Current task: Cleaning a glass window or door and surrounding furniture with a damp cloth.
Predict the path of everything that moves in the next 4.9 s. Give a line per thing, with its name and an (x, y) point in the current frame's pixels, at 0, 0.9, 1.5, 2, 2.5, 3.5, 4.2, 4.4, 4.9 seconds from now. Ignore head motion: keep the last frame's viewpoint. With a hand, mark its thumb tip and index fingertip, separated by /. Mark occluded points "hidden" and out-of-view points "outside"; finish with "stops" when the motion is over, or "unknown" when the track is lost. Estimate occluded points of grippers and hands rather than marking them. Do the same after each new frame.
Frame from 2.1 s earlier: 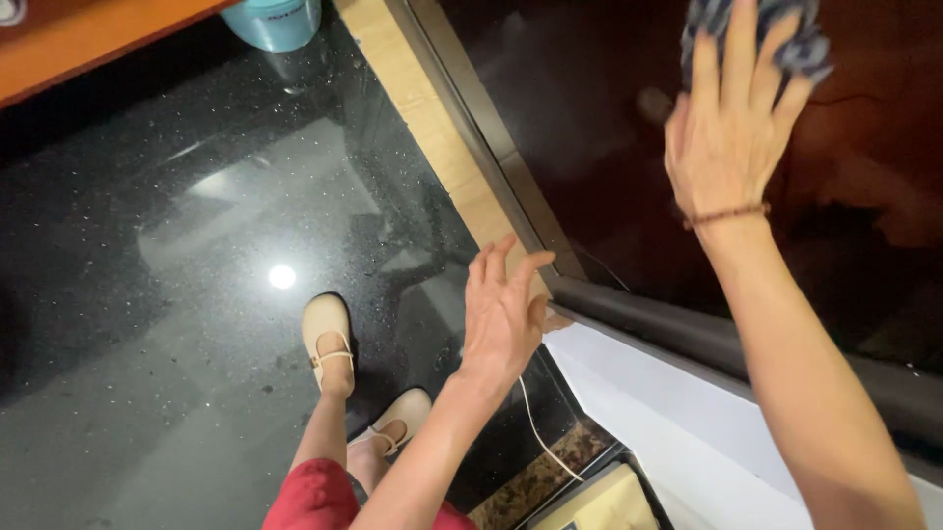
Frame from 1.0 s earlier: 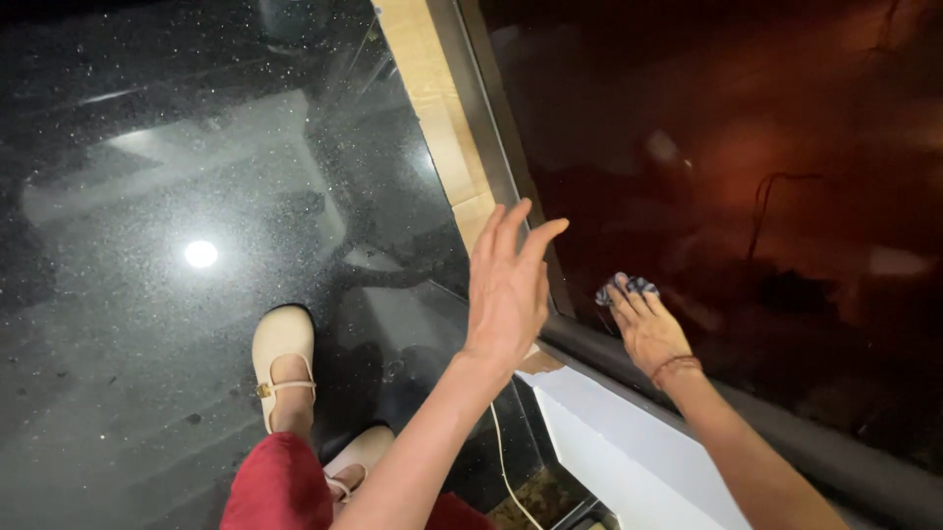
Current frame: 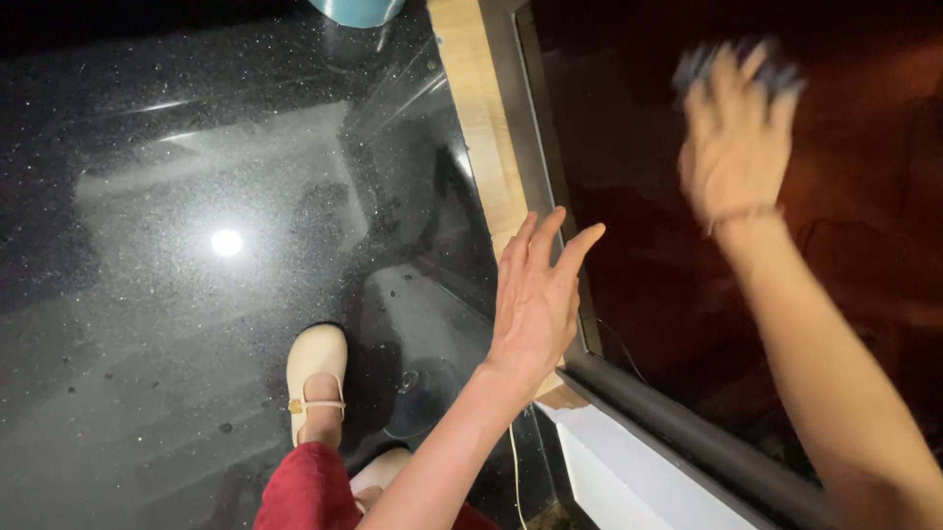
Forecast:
blue-gray striped cloth: (737, 69) hidden hidden outside outside (613, 99) (674, 356) (692, 383) (769, 457)
left hand: (562, 284)/(594, 225) (556, 276)/(591, 205) (555, 263)/(584, 197) (559, 267)/(590, 198) (554, 266)/(585, 194) (563, 277)/(602, 205) (605, 386)/(649, 338) (613, 428)/(655, 386) (741, 519)/(794, 489)
right hand: (698, 138)/(700, 97) outside unknown

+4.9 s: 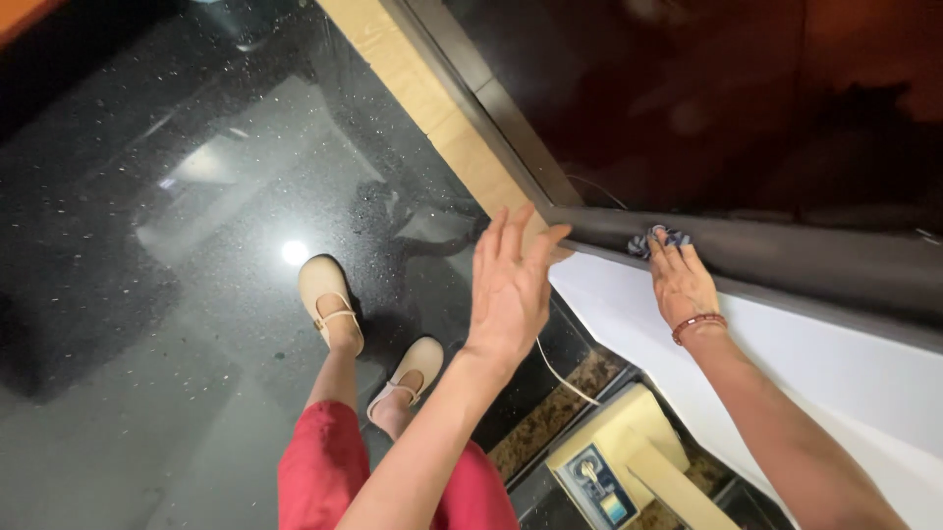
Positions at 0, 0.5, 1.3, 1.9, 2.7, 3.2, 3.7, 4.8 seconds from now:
blue-gray striped cloth: (659, 241) (713, 246) (737, 206) outside outside outside outside outside
left hand: (536, 273)/(561, 227) (563, 310)/(604, 264) (570, 318)/(614, 263) (335, 127)/outside outside outside outside outside
right hand: (663, 280)/(657, 250) (705, 276)/(704, 266) (728, 226)/(738, 229) outside outside outside outside outside

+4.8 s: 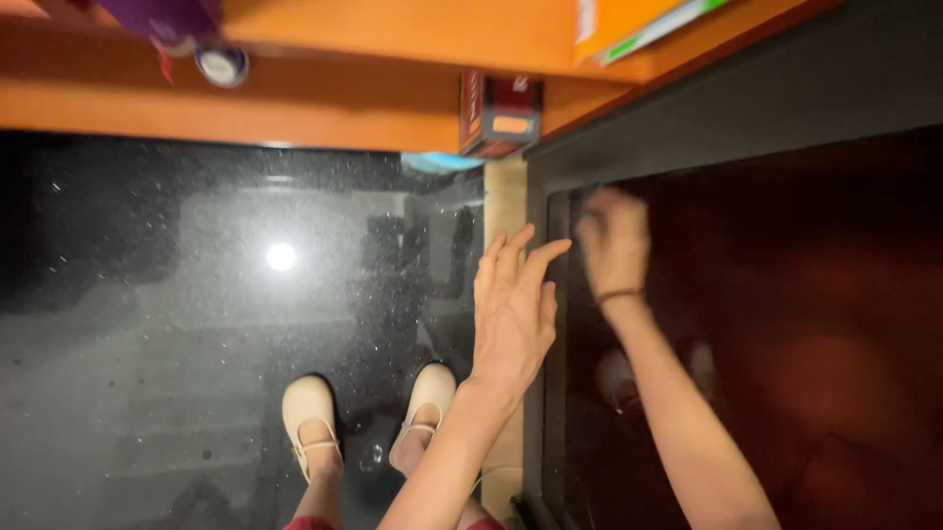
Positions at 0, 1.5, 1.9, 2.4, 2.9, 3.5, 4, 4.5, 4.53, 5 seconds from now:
blue-gray striped cloth: (592, 202) (607, 201) (599, 261) (570, 345) (652, 159) (662, 152) (768, 281) outside outside outside
orange and white stationery packets: (641, 26) (641, 26) (641, 26) (641, 26) outside outside outside (247, 419) (121, 465) hidden
left hand: (542, 293)/(561, 243) (586, 278)/(599, 213) (590, 278)/(569, 252) (521, 381)/(516, 290) (594, 413)/(609, 256) (766, 320)/(825, 155) (734, 336)/(813, 121) (54, 484)/outside outside unknown
right hand: (593, 227)/(598, 213) (609, 186)/(634, 170) (620, 231)/(616, 239) (631, 303)/(633, 227) (734, 71)/(765, 52) (744, 33)/(810, 53) (863, 105)/(872, 103) (433, 478)/(511, 418) (371, 511)/(458, 441) outside

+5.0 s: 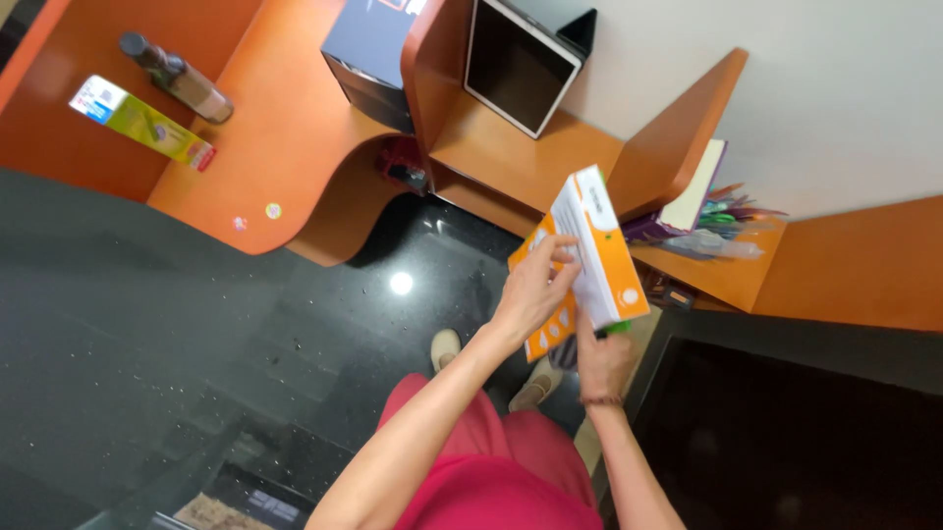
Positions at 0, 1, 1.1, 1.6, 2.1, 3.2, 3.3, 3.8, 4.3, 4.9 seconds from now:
blue-gray striped cloth: (566, 355) hidden hidden (670, 295) (937, 342) (941, 237) (938, 245) outside (926, 198) (914, 173)
orange and white stationery packets: (578, 265) (694, 141) (689, 141) (707, 148) (781, 216) stops
left hand: (581, 267)/(576, 240) (700, 202)/(715, 144) (693, 202)/(708, 156) (684, 204)/(699, 160) (832, 262)/(886, 215) (880, 310)/(917, 266) (867, 303)/(904, 261) (765, 246)/(796, 202) (712, 247)/(737, 202) (712, 257)/(733, 201)
right hand: (584, 309)/(599, 310) (642, 209)/(646, 201) (636, 211)/(645, 201) (696, 269)/(708, 257) outside (927, 245)/outside (923, 255)/outside outside (936, 191)/outside (913, 174)/(938, 166)

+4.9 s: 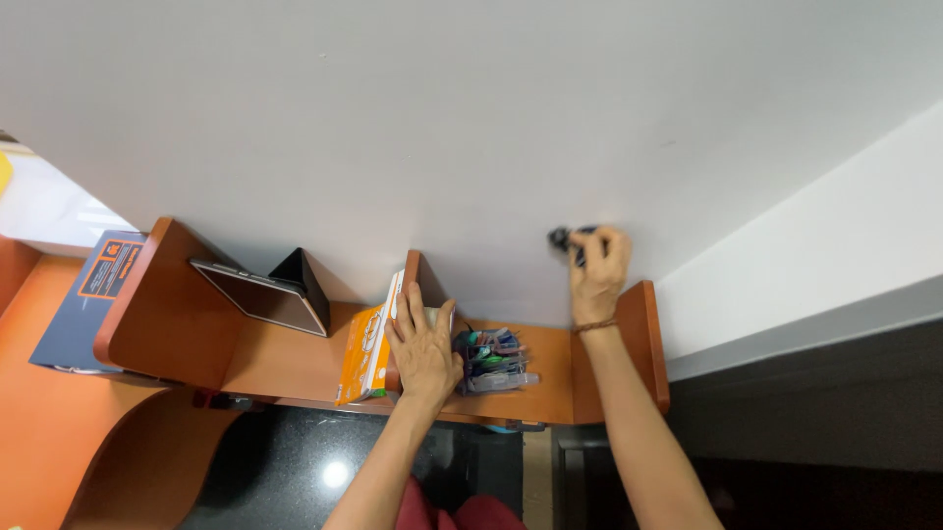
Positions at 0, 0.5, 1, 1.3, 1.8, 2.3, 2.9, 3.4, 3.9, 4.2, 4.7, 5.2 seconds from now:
blue-gray striped cloth: (575, 243) (595, 175) (572, 267) (565, 241) (591, 205) (539, 241) (481, 252) (567, 269) (531, 270) (526, 335) (554, 346) (599, 291)
left hand: (449, 357)/(449, 301) (448, 366)/(442, 312) (419, 357)/(414, 310) (413, 333)/(410, 291) (430, 297)/(430, 262) (444, 306)/(451, 271) (448, 309)/(459, 268) (446, 311)/(451, 264) (457, 308)/(465, 270) (483, 334)/(499, 297) (546, 355)/(542, 330) (596, 305)/(598, 294)
right hand: (578, 242)/(585, 235) (578, 171)/(593, 171) (577, 259)/(587, 264) (557, 235)/(559, 236) (565, 221)/(578, 210) (550, 255)/(543, 238) (495, 257)/(483, 243) (562, 279)/(553, 264) (533, 277)/(530, 264) (527, 342)/(523, 326) (555, 366)/(572, 345) (617, 363)/(629, 341)

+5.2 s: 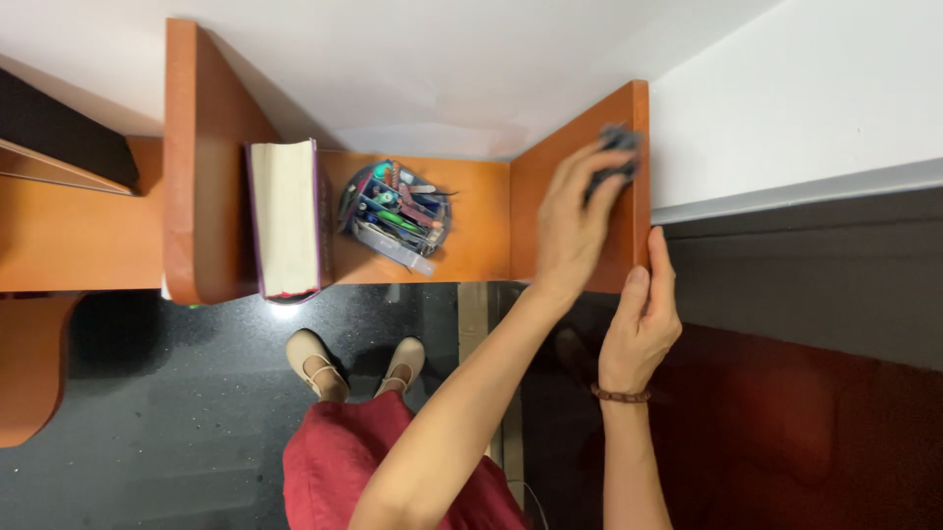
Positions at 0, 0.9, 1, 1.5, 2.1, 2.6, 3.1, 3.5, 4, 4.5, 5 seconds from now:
blue-gray striped cloth: (614, 158) (535, 200) (552, 178) (523, 205) (515, 240) (519, 246) (588, 220) (495, 251) (468, 201) (463, 193) (511, 148)
pen holder full of pens: (395, 213) (395, 213) (395, 213) (395, 213) (395, 213) (395, 213) (395, 213) (395, 213) (388, 178) (382, 184) (389, 175)
left hand: (610, 182)/(612, 162) (540, 202)/(533, 179) (558, 182)/(552, 154) (531, 216)/(526, 195) (527, 251)/(520, 232) (523, 255)/(514, 229) (493, 292)/(485, 226) (409, 271)/(373, 236) (404, 237)/(361, 218) (376, 224)/(349, 207) (392, 229)/(357, 198)
right hand: (643, 269)/(661, 232) (647, 274)/(669, 240) (648, 272)/(670, 238) (650, 259)/(670, 223) (663, 237)/(670, 200) (585, 228)/(603, 198) (601, 217)/(628, 184) (507, 247)/(527, 238) (469, 239)/(459, 213) (467, 222)/(456, 202) (503, 175)/(505, 150)

